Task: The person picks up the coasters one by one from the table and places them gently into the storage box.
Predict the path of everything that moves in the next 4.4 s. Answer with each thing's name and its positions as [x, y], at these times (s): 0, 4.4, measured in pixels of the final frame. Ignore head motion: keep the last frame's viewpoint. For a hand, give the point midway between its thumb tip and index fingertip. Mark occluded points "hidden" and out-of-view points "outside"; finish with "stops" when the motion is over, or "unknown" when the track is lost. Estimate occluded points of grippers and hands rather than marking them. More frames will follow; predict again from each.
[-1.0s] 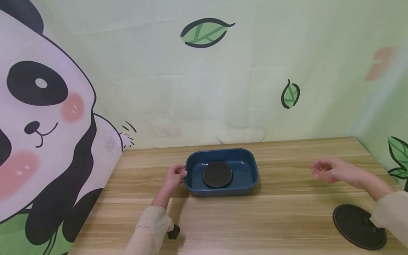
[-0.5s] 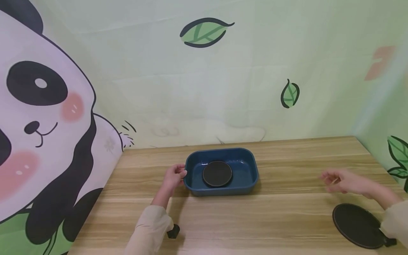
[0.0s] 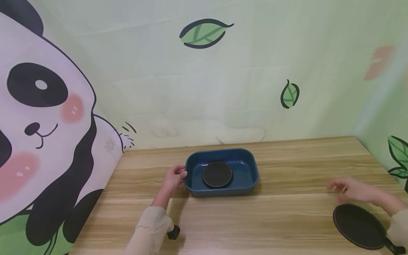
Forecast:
dark round coaster: [360, 227] [313, 196]
right hand: [318, 189] [309, 176]

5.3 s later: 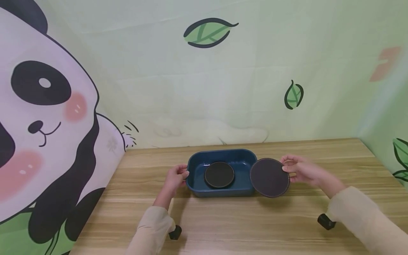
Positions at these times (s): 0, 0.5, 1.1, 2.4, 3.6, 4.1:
dark round coaster: [270, 177] [252, 174] [237, 170] [220, 171] [220, 174] hidden
right hand: [272, 164] [256, 161] [243, 159] [227, 161] [228, 163] unknown

